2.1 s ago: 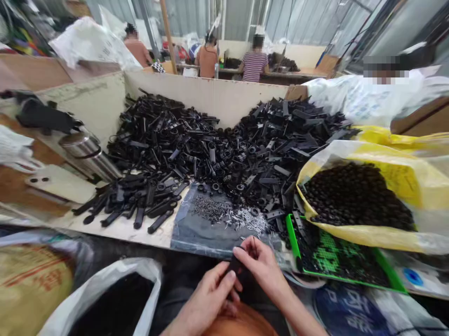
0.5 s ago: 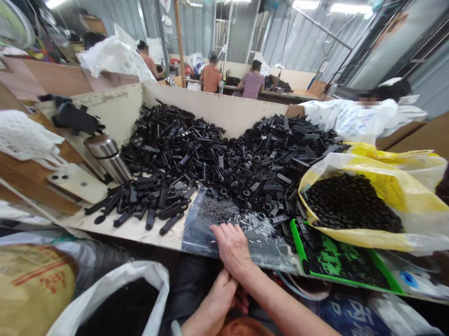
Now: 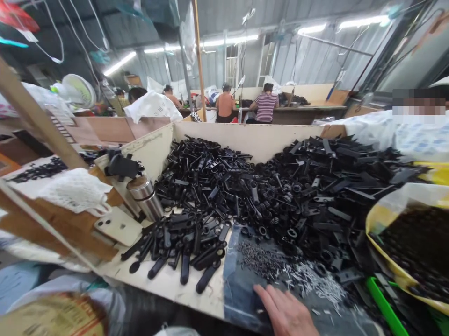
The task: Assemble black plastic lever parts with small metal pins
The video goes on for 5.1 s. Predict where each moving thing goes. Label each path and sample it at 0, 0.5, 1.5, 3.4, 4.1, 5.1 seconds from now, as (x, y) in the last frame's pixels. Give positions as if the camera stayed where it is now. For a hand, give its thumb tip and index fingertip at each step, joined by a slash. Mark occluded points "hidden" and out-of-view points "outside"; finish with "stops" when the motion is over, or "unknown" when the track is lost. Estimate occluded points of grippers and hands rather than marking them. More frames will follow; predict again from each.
black plastic lever with ring end: hidden hidden (285, 323) hidden outside outside
left hand: (282, 301)/(278, 293) (282, 303)/(280, 304) outside unknown
right hand: (277, 299)/(255, 286) (272, 297)/(252, 290) (295, 292)/(280, 290) (273, 289)/(254, 274) outside (305, 330)/(284, 305)

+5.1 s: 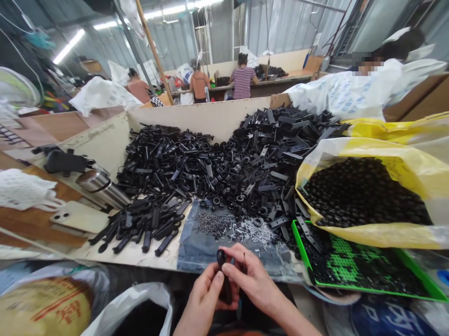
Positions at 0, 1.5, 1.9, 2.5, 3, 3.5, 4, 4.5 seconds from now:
black plastic lever with ring end: (224, 275) (225, 282) (223, 251) (220, 209) (218, 183) (220, 216) (218, 229) (217, 235)
flat black plastic lever piece: hidden hidden hidden hidden (242, 161) (237, 196) (232, 215) (230, 225)
left hand: (223, 268)/(231, 266) (223, 264)/(224, 268) (210, 211)/(215, 215) (208, 157)/(205, 158) (212, 173)/(221, 177) (227, 202)/(226, 205) (228, 217)/(226, 222) (229, 225)/(227, 231)
right hand: (223, 266)/(216, 253) (231, 273)/(223, 270) (216, 223)/(212, 222) (203, 169)/(206, 162) (235, 150)/(234, 154) (239, 183)/(230, 187) (234, 200)/(227, 205) (233, 217)/(226, 221)

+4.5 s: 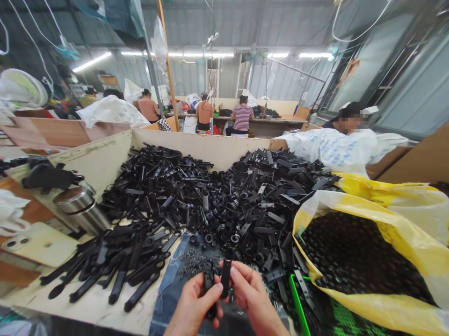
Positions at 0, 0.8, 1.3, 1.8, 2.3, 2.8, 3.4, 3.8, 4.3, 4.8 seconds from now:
black plastic lever with ring end: (210, 291) (209, 288) (207, 297) (207, 297) (207, 299) (207, 300) (205, 301) (203, 295) (215, 322) (214, 322)
flat black plastic lever piece: (225, 278) (234, 289) (228, 301) (216, 300) (212, 299) (211, 300) (209, 305) hidden hidden hidden
left hand: (226, 280)/(221, 284) (225, 299)/(221, 284) (208, 285)/(217, 278) (209, 291)/(215, 282) (210, 296)/(216, 282) (206, 295)/(213, 285) (203, 299)/(212, 288) (209, 299)/(215, 293) (213, 326)/(222, 329) (213, 332)/(217, 331)
right hand: (230, 268)/(221, 269) (234, 287)/(225, 285) (230, 295)/(219, 289) (221, 300)/(216, 284) (213, 308)/(213, 287) (214, 309)/(211, 289) (211, 314)/(208, 295) (209, 319)/(206, 298) (206, 320)/(205, 312) (207, 320)/(210, 331)

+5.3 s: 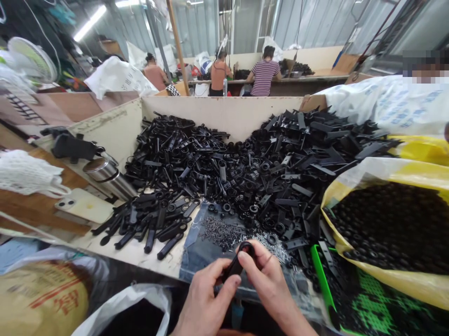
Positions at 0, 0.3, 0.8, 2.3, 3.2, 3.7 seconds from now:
black plastic lever with ring end: (237, 262) (236, 262) (250, 263) (240, 270) (235, 265) (243, 267)
flat black plastic lever piece: (237, 266) (241, 269) (248, 273) hidden hidden (242, 271)
left hand: (238, 276)/(241, 270) (232, 272)/(234, 280) (241, 297)/(226, 259) (241, 285)/(245, 280) (240, 273)/(239, 258) (241, 282)/(243, 275)
right hand: (239, 251)/(238, 258) (235, 254)/(239, 266) (254, 249)/(248, 253) (236, 271)/(232, 267) (233, 266)/(226, 267) (245, 260)/(235, 258)

